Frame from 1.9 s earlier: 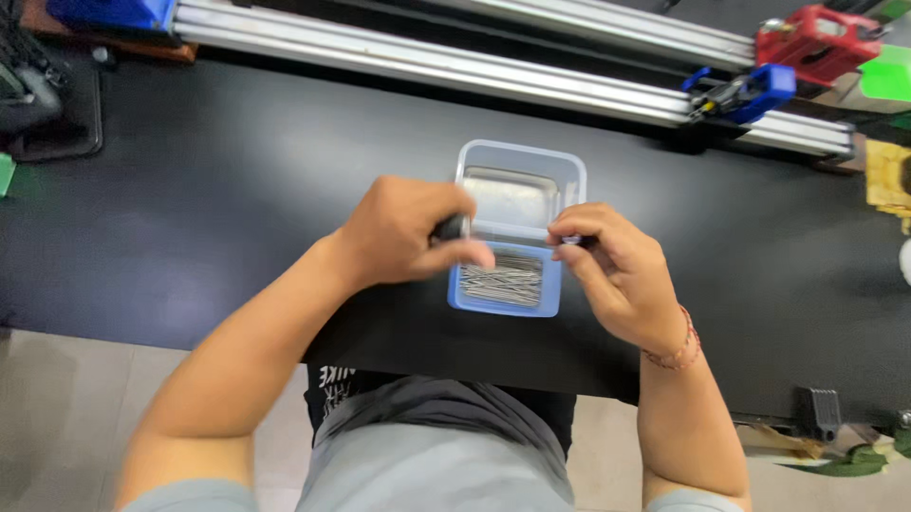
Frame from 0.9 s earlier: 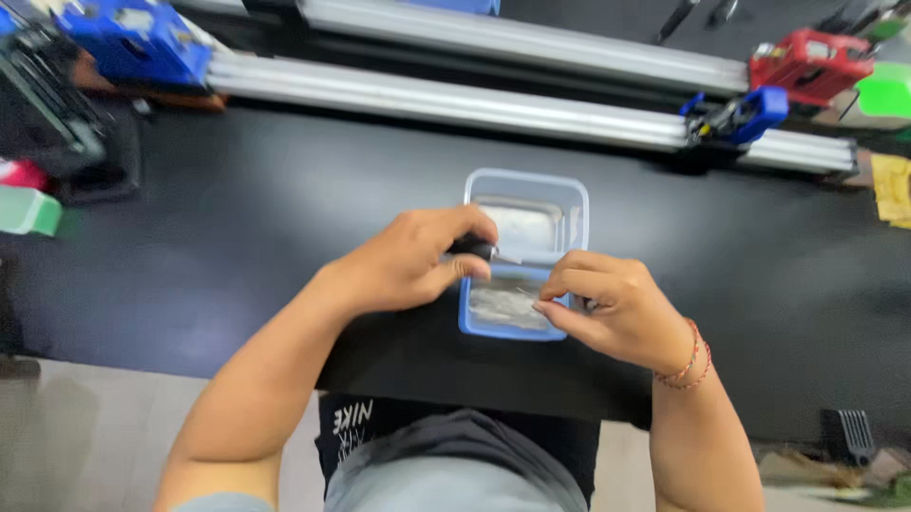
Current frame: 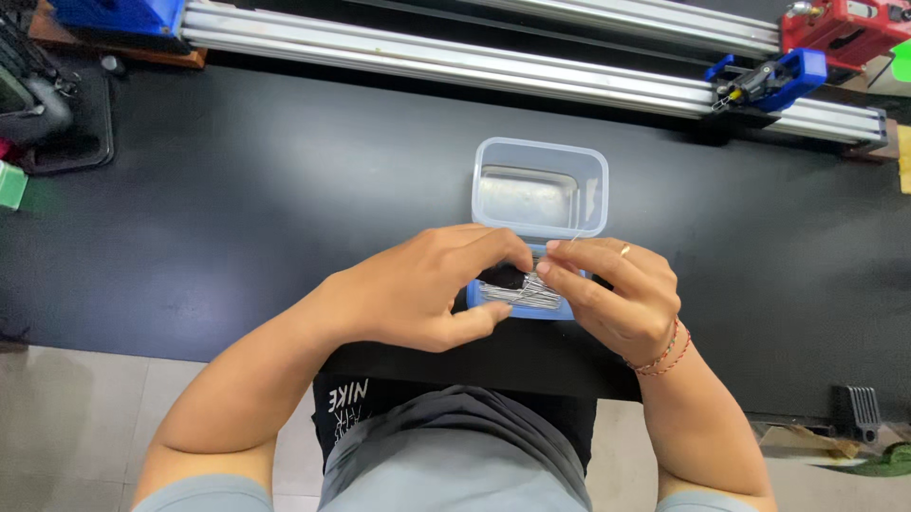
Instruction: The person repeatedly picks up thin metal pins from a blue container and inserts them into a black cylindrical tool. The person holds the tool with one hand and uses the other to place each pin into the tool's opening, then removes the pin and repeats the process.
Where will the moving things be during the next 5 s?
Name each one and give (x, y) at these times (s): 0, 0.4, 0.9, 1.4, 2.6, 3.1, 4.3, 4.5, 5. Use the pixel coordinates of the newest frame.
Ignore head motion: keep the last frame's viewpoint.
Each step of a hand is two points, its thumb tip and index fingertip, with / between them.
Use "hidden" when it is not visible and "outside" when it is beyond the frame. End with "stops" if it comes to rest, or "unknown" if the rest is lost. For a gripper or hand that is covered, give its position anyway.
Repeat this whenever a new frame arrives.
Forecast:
black-handled tool with thin metal rod: (501, 276) (513, 282) (516, 279) (511, 257) (539, 221) (536, 228) (546, 246) (513, 221) (518, 229)
black cylindrical twisting tool: hidden hidden hidden (614, 257) (579, 225) (574, 231) (587, 251) (565, 241) (573, 247)
thin metal pin: (564, 246) (569, 243) (546, 264) (534, 249) (554, 192) (553, 228) (560, 267) (553, 247) (552, 255)
left hand: (503, 301)/(526, 271) (510, 283)/(529, 277) (524, 297)/(544, 275) (513, 269)/(534, 247) (537, 230)/(554, 205) (530, 236)/(545, 214) (544, 246)/(580, 174) (529, 240)/(555, 222) (531, 246)/(563, 228)
right hand: (559, 253)/(540, 276) (560, 256)/(543, 274) (562, 247)/(548, 277) (565, 242)/(573, 214) (604, 242)/(570, 262) (593, 239)/(569, 232) (608, 212)/(588, 299) (577, 242)/(575, 211) (597, 222)/(567, 226)

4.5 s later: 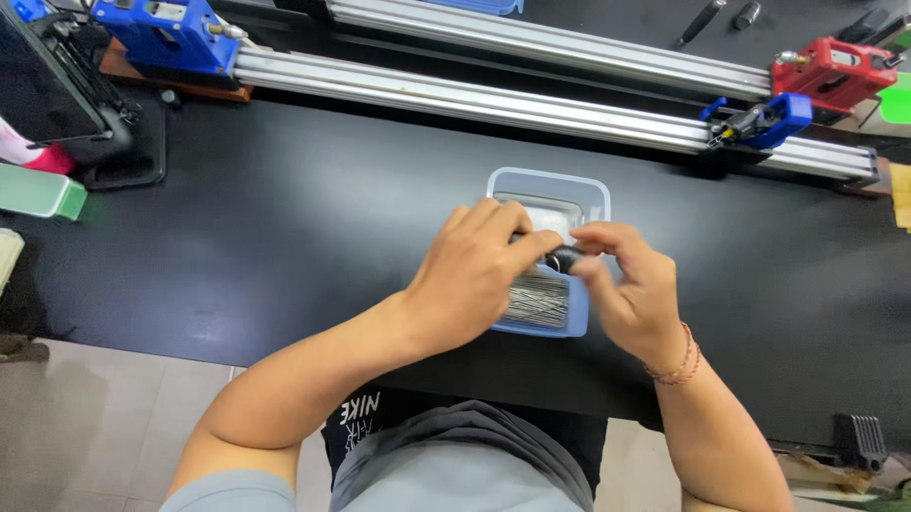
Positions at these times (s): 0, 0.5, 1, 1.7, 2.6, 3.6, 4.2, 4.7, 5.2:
black-handled tool with thin metal rod: (518, 239) (523, 246) (523, 247) (484, 193) (525, 276) (521, 243) (524, 250) (548, 261) (539, 257)
black cylindrical twisting tool: (567, 259) (574, 265) (575, 268) (618, 260) hidden (575, 256) (559, 253) (579, 266) (577, 267)
thin metal pin: hidden hidden hidden hidden (562, 270) (532, 242) (538, 247) (556, 266) (552, 264)
left hand: (533, 257)/(556, 241) (535, 262)/(563, 246) (514, 262)/(573, 251) (472, 199)/(505, 158) (544, 308)/(551, 281) (515, 248)/(532, 228) (521, 260)/(543, 235) (535, 251)/(568, 237) (528, 255)/(562, 214)
right hand: (577, 259)/(576, 232) (595, 241)/(569, 246) (602, 246)/(569, 271) (586, 259)/(596, 254) (581, 262)/(563, 271) (582, 262)/(584, 249) (567, 270)/(560, 247) (599, 237)/(585, 320) (597, 236)/(580, 323)

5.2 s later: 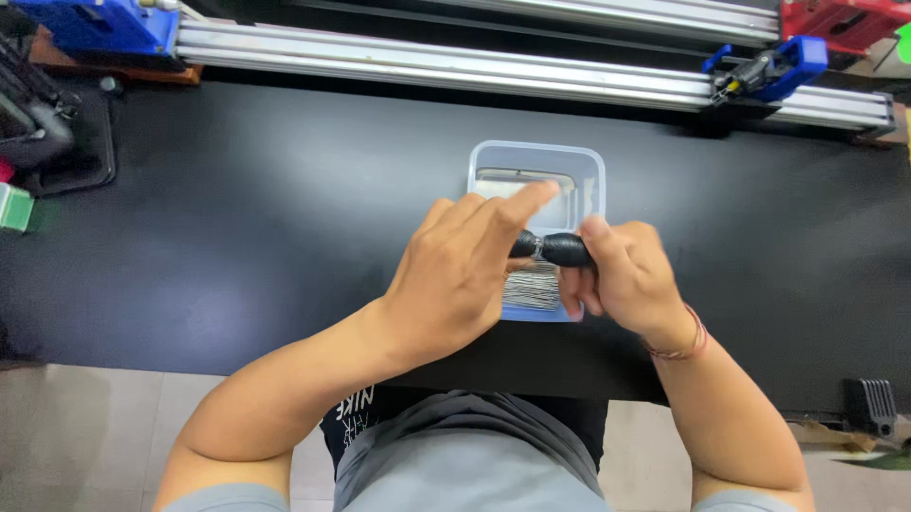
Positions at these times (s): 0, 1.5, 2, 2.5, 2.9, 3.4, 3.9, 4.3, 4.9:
black-handled tool with thin metal rod: (522, 245) (524, 241) (471, 177) (486, 209) (492, 271) (509, 266) (509, 234) (509, 236) (506, 242)
black cylindrical twisting tool: (567, 249) (563, 247) hidden hidden hidden hidden (573, 235) (547, 239) (556, 246)
thin metal pin: hidden hidden hidden hidden (536, 268) (550, 252) (521, 231) (523, 235) (526, 246)
left hand: (510, 242)/(545, 195) (505, 220)/(554, 179) (460, 183)/(493, 131) (489, 228)/(522, 175) (520, 296)/(526, 273) (529, 289)/(551, 268) (501, 248)/(519, 227) (508, 254)/(525, 225) (505, 256)/(511, 228)
right hand: (587, 214)/(572, 309) (546, 263)/(562, 234) (513, 295)/(544, 296) (536, 282)/(545, 287) (559, 264)/(543, 278) (557, 254)/(547, 260) (581, 252)/(586, 216) (553, 261)/(557, 236) (558, 266)/(546, 229)

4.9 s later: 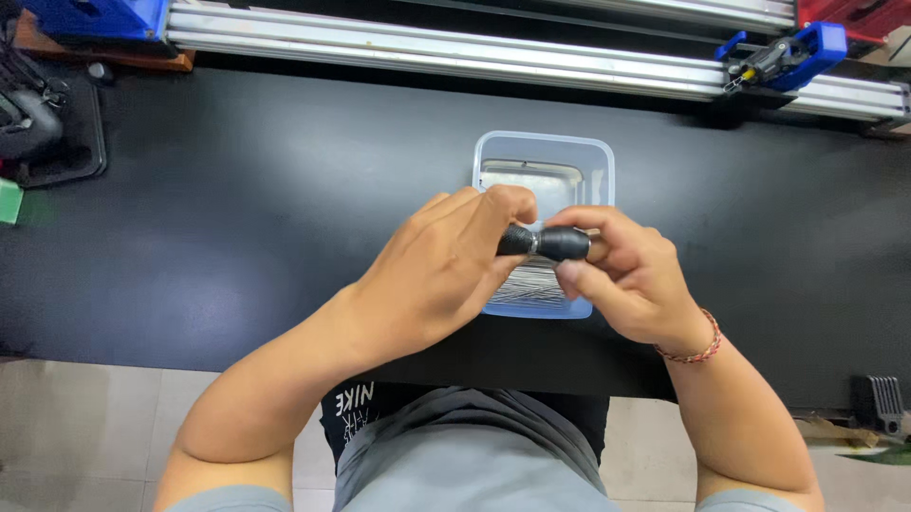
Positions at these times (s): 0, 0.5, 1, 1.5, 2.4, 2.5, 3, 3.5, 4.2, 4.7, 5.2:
black-handled tool with thin metal rod: (514, 240) (520, 236) (525, 238) (528, 238) (470, 178) (464, 167) (491, 201) (482, 247) (509, 267) (508, 231) (507, 227)
black cylindrical twisting tool: (564, 243) (560, 237) (567, 238) (568, 241) (612, 219) (600, 254) hidden hidden hidden (577, 255) (587, 221)
thin metal pin: hidden hidden hidden hidden hidden hidden hidden (555, 283) (552, 254) (521, 229) (520, 224)
left hand: (512, 254)/(519, 226) (513, 228)/(540, 214) (519, 235)/(545, 219) (514, 236)/(546, 211) (448, 180)/(504, 128) (453, 179)/(490, 116) (494, 220)/(528, 158) (488, 265)/(509, 237) (528, 293)/(542, 271) (494, 241)/(518, 227) (499, 232)/(521, 217)
right hand: (566, 264)/(553, 226) (563, 256)/(571, 220) (566, 258)/(577, 222) (567, 262)/(576, 226) (595, 228)/(623, 223) (555, 248)/(564, 245) (564, 280)/(562, 293) (562, 282)/(573, 288) (576, 252)/(555, 256) (588, 270)/(587, 264) (600, 231)/(601, 216)

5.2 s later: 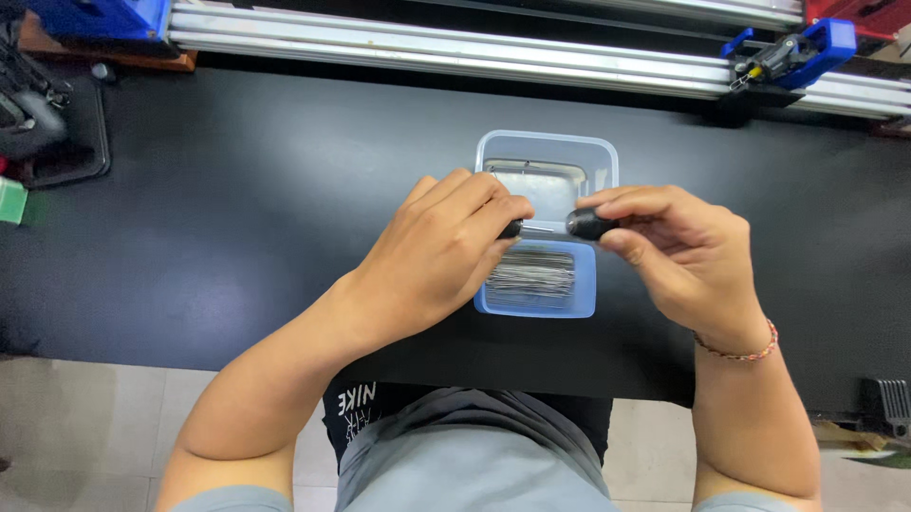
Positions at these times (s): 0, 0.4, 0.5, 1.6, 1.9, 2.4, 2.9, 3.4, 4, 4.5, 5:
black-handled tool with thin metal rod: (510, 229) (517, 230) (518, 231) (507, 229) (528, 240) (528, 240) (529, 239) (481, 179) (495, 226) (490, 220) (506, 270)
black cylindrical twisting tool: (591, 223) (553, 231) (557, 232) (567, 245) (571, 245) (567, 243) (572, 244) hidden hidden hidden hidden
thin metal pin: (522, 226) (529, 225) (531, 227) (539, 260) (545, 243) (543, 241) (541, 237) hidden hidden hidden hidden
left hand: (502, 233)/(523, 219) (504, 238)/(529, 220) (509, 239)/(532, 216) (474, 236)/(552, 220) (519, 233)/(559, 177) (518, 236)/(560, 178) (512, 217)/(558, 166) (475, 196)/(504, 132) (499, 248)/(533, 213) (497, 241)/(531, 199) (531, 308)/(537, 271)
right hand: (603, 234)/(605, 218) (569, 247)/(564, 222) (574, 243)/(567, 220) (587, 206)/(572, 302) (603, 222)/(611, 295) (585, 230)/(582, 289) (555, 264)/(571, 228) (542, 281)/(562, 288) (545, 283)/(562, 288) (545, 277)/(553, 282) (557, 261)/(557, 264)

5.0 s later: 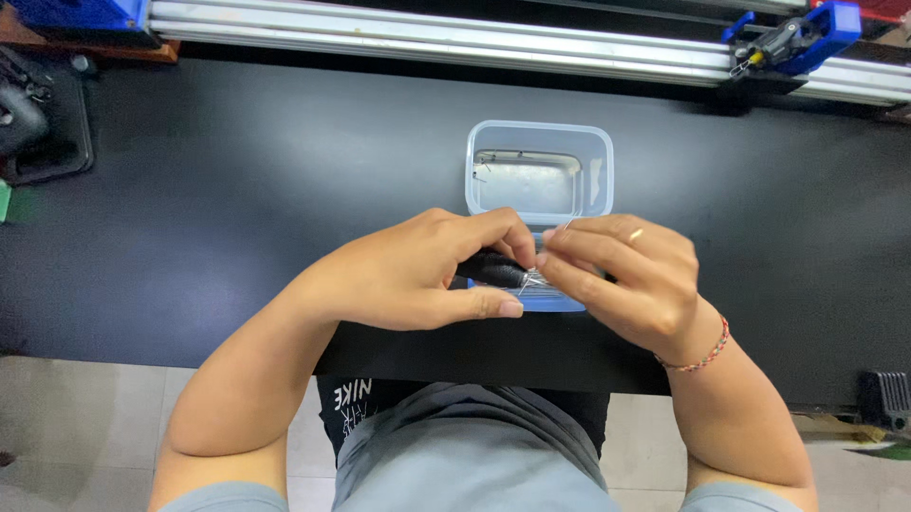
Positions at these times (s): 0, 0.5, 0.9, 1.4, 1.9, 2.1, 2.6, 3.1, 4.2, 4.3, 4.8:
black-handled tool with thin metal rod: (492, 269) (504, 262) (501, 225) (499, 224) (503, 232) (522, 240) (514, 235) (521, 236) (512, 224) (489, 209) (469, 174)
black cylindrical twisting tool: hidden hidden (563, 234) (541, 227) (553, 236) (565, 238) (558, 239) (564, 238) (567, 229) (583, 222) hidden
thin metal pin: (530, 276) (543, 238) (513, 222) (514, 223) (522, 236) (533, 275) (529, 240) (535, 237) (536, 227) hidden hidden
left hand: (517, 308)/(525, 270) (522, 287)/(539, 267) (485, 229)/(504, 221) (504, 240)/(517, 211) (500, 250)/(504, 218) (512, 232)/(542, 212) (501, 228)/(542, 176) (511, 224)/(554, 175) (514, 247)/(554, 157) (486, 236)/(539, 145) (477, 194)/(499, 119)
right hand: (545, 259)/(545, 262) (554, 241)/(547, 251) (565, 256)/(569, 204) (560, 241)/(554, 232) (555, 268)/(546, 214) (587, 201)/(571, 295) (577, 208)/(569, 297) (587, 213)/(579, 289) (549, 255)/(565, 212) (560, 234)/(578, 214) (535, 262)/(560, 273)

